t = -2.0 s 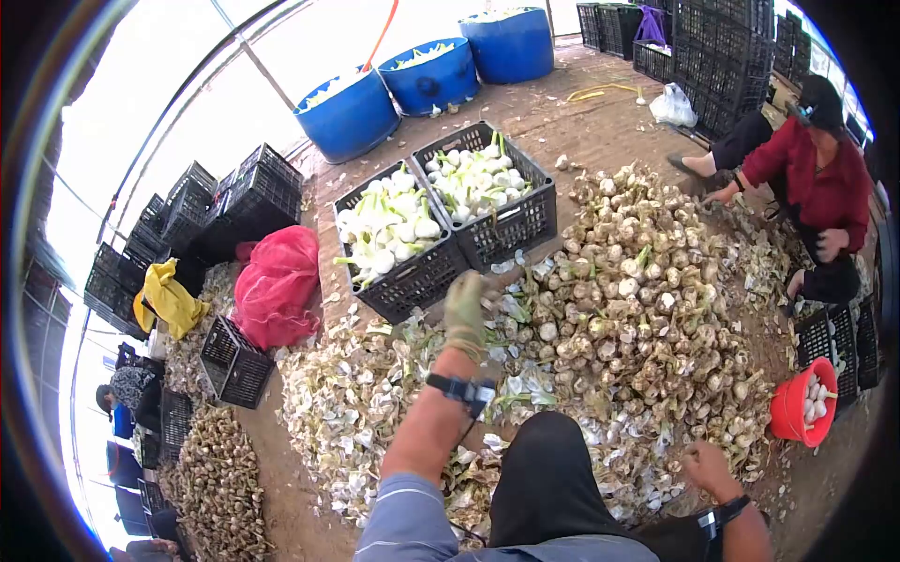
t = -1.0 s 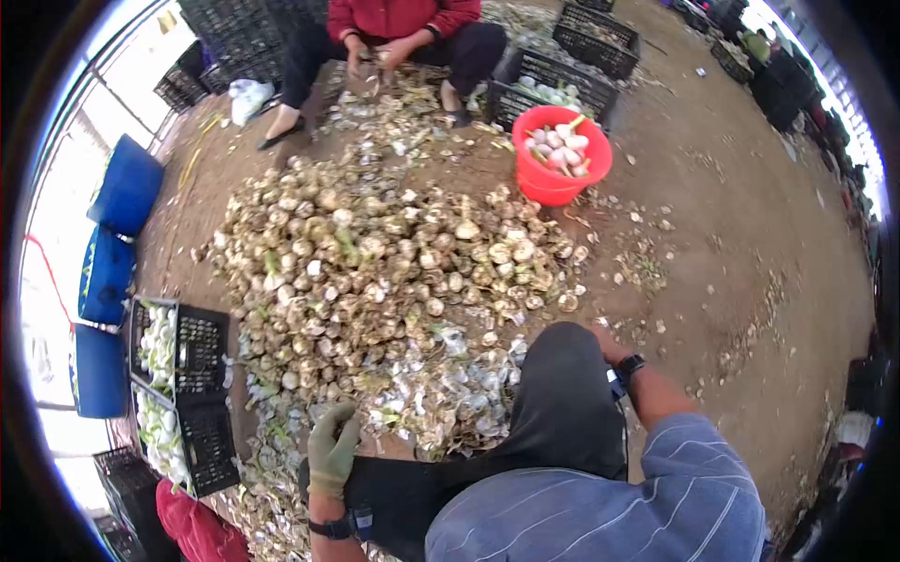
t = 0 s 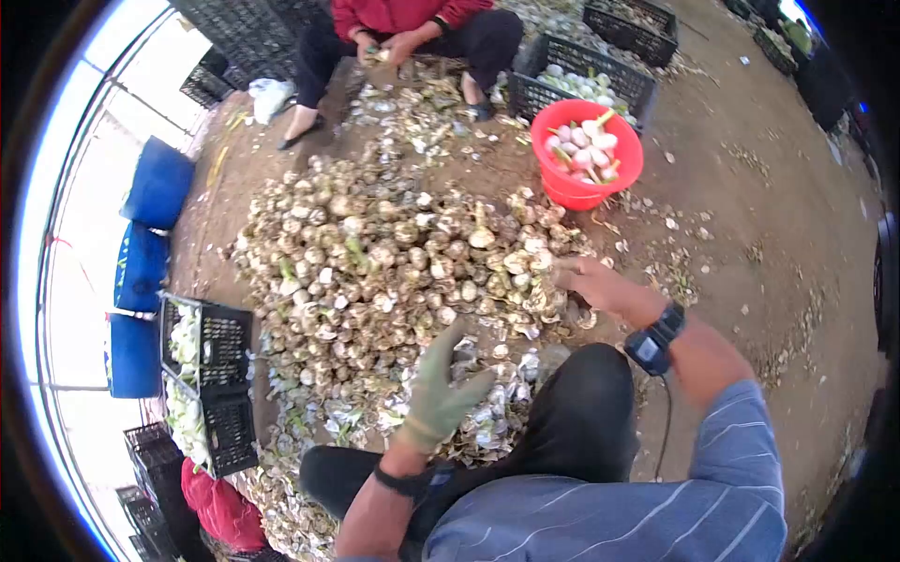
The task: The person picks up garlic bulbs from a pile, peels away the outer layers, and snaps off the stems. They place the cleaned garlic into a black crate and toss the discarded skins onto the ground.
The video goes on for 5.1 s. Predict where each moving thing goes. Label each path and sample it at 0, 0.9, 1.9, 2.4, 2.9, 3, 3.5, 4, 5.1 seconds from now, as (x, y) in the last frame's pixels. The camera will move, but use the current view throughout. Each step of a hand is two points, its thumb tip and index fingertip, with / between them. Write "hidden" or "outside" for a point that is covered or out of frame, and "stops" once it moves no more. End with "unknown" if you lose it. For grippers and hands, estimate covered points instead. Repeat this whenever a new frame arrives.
small garlic bulb: (565, 277) (435, 470) (410, 486) (403, 494) (387, 495) (393, 484) (425, 484) (422, 483) (445, 440)
left hand: (490, 375)/(460, 324) (443, 481)/(408, 465) (406, 488)/(413, 460) (407, 500)/(411, 473) (366, 504)/(402, 476) (375, 486)/(403, 471) (417, 480)/(428, 483) (418, 493)/(425, 462) (432, 454)/(434, 437)
right hand: (551, 276)/(551, 289) (448, 464)/(442, 449) (433, 505)/(423, 495) (421, 507)/(425, 495) (441, 463)/(430, 440) (442, 466)/(430, 443) (433, 488)/(430, 479) (435, 465)/(433, 460) (447, 436)/(454, 410)

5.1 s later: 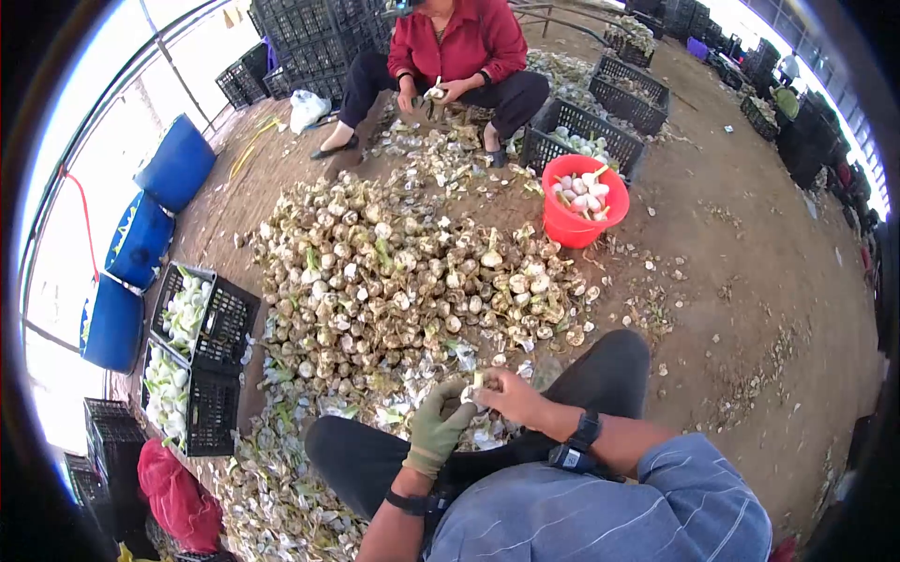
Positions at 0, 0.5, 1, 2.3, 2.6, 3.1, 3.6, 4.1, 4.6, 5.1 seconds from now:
small garlic bulb: (472, 396) (590, 117) hidden hidden hidden hidden hidden hidden hidden hidden
garlic bulb with long stem: hidden hidden hidden (474, 395) (464, 417) (467, 421) (463, 427) (459, 425) (436, 422) (449, 436)
left hand: (467, 398)/(467, 387) (439, 390)/(443, 384) (444, 393)/(443, 384) (478, 425)/(463, 389) (476, 432)/(453, 399) (481, 432)/(457, 399) (475, 440)/(462, 407) (469, 437)/(455, 403) (441, 426)/(439, 402) (445, 448)/(455, 419)
right hand: (472, 395)/(475, 380) (567, 201)/(566, 207) (531, 280)/(529, 278) (469, 394)/(472, 398) (469, 408)/(467, 400) (478, 410)/(467, 401) (481, 415)/(467, 402) (481, 417)/(467, 405) (459, 425)/(456, 411) (477, 400)/(466, 394)

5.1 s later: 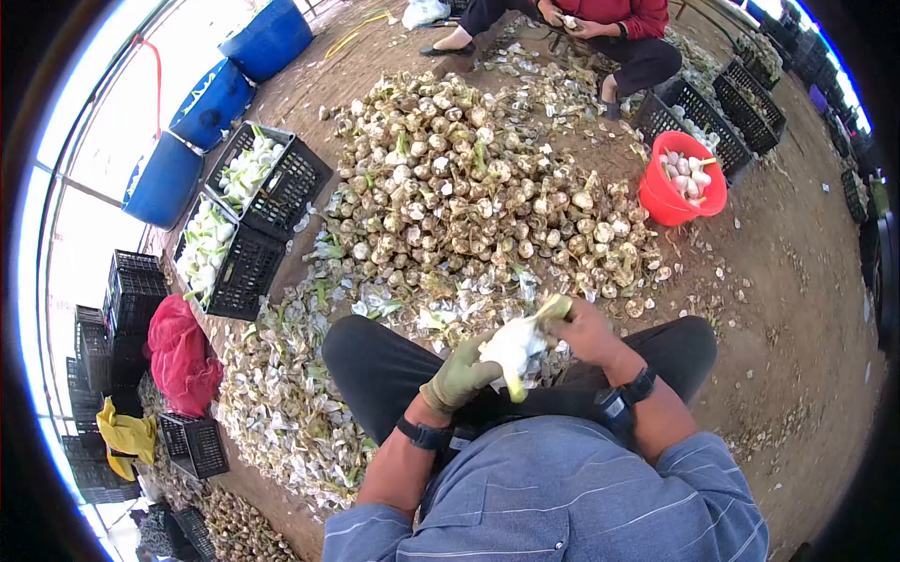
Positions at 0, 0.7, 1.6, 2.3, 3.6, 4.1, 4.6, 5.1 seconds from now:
garlic bulb with long stem: (506, 354) (499, 364) (494, 359) (492, 355) (204, 286) (210, 276) hidden hidden
left hand: (502, 365)/(519, 338) (480, 367)/(505, 338) (478, 355)/(497, 338) (487, 374)/(488, 327) (205, 275)/(195, 283) (183, 264)/(183, 269) (195, 262)/(195, 263) (303, 253)/(305, 222)
right hand: (547, 325)/(537, 316) (608, 256)/(601, 252) (502, 325)/(501, 318) (499, 295)/(494, 294) (474, 296)/(482, 292) (492, 319)/(497, 314) (486, 322)/(498, 322) (512, 247)/(518, 251)

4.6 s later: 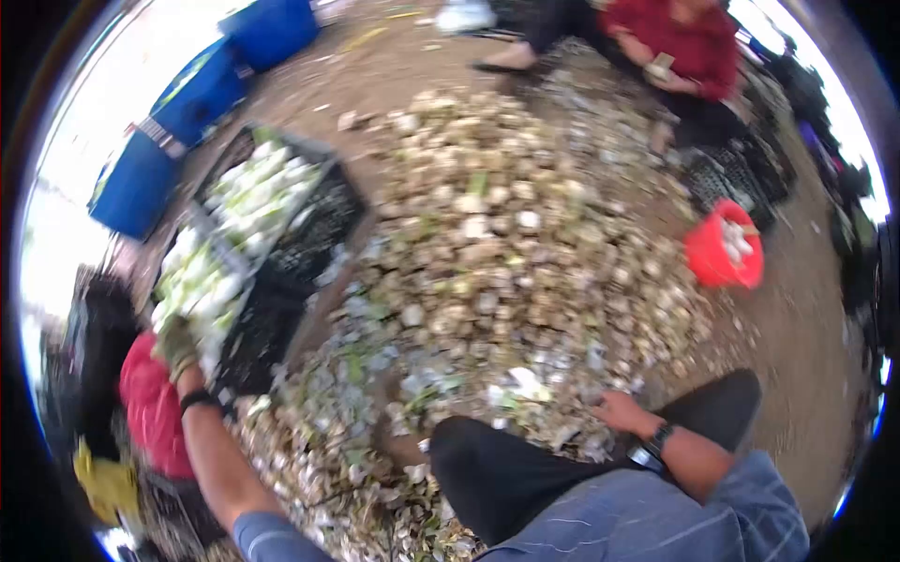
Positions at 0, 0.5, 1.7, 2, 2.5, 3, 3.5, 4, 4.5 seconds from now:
garlic bulb with green stem: hidden (612, 322) (639, 421) (644, 460) (644, 468) (634, 476) (616, 480) (626, 479) (627, 472)
left hand: (182, 320)/(182, 320) (433, 384)/(423, 330) (651, 438)/(643, 405) (649, 473)/(650, 448) (652, 488)/(658, 464) (642, 497)/(633, 458) (610, 477)/(617, 449) (622, 497)/(636, 455) (612, 469)/(618, 446)
right hand: (591, 412)/(596, 407) (611, 329)/(612, 331) (649, 407)/(638, 395) (659, 446)/(646, 428) (650, 456)/(644, 436) (656, 463)/(641, 444) (643, 479)/(639, 467) (654, 445)/(651, 437) (662, 465)/(656, 442)

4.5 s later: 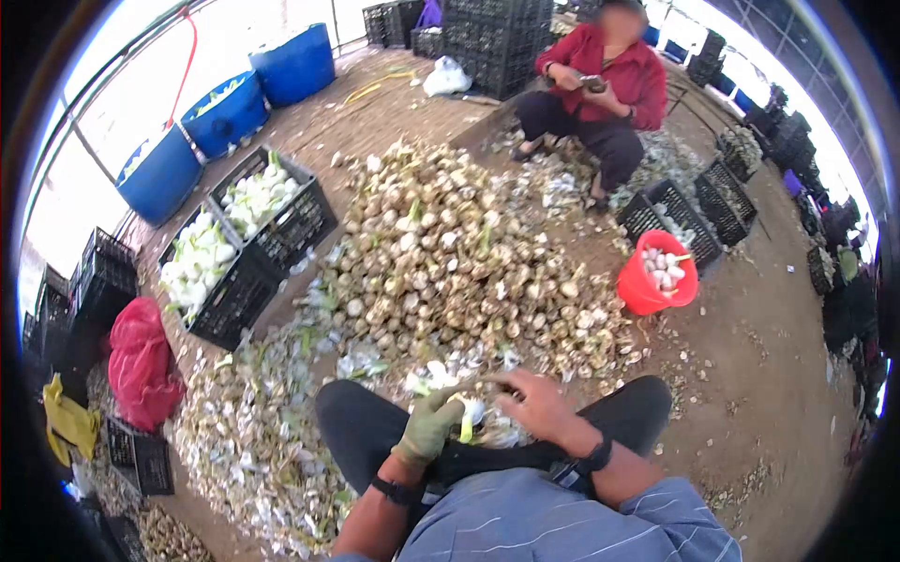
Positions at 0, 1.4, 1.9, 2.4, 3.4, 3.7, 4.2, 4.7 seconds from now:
garlic bulb with green stem: (471, 410) (460, 402) (455, 398) (423, 399) (421, 395) (455, 405) (465, 410) (248, 218)
left hand: (457, 406)/(470, 392) (442, 398)/(461, 381) (440, 393)/(449, 376) (399, 388)/(422, 379) (403, 392)/(410, 379) (426, 402)/(437, 391) (449, 395)/(461, 396) (230, 240)/(259, 230)
right hand: (497, 402)/(496, 384) (550, 408)/(541, 407) (467, 410)/(472, 398) (462, 385)/(461, 385) (445, 357)/(440, 349) (465, 376)/(453, 373) (461, 359)/(454, 361) (479, 380)/(492, 387)

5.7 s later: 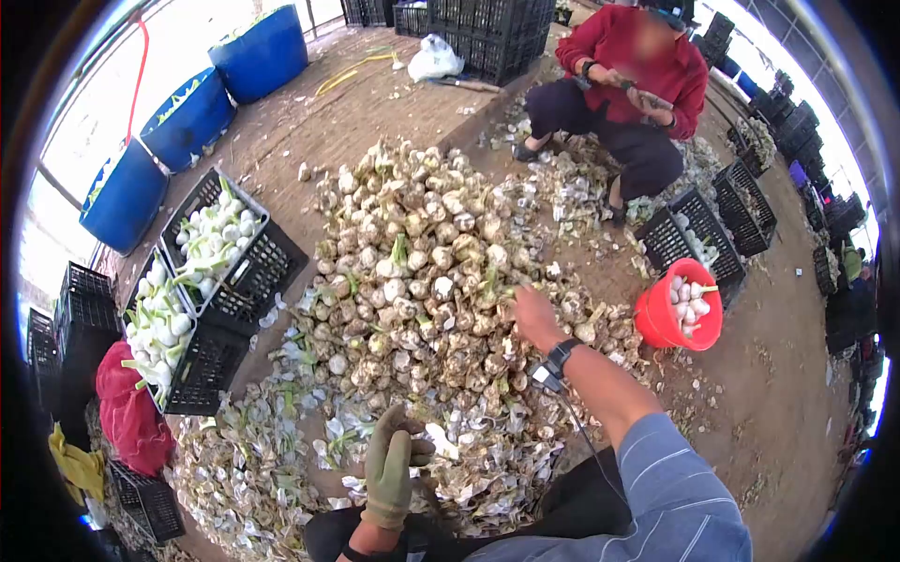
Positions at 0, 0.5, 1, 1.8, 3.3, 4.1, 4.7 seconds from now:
garlic bulb with thick green stem: (509, 305) (464, 505) outside (470, 534) (469, 548) (468, 556) (460, 553)
left hand: (399, 432)/(399, 410) (482, 525)/(464, 477) outside (464, 560)/(443, 551) outside/(466, 529) (463, 561)/(476, 535) (448, 552)/(461, 529)
right hand: (514, 303)/(517, 301) (493, 499)/(483, 472) (461, 554)/(451, 538) (482, 503)/(477, 494) (493, 539)/(485, 527) (484, 550)/(480, 532) (485, 547)/(470, 536)

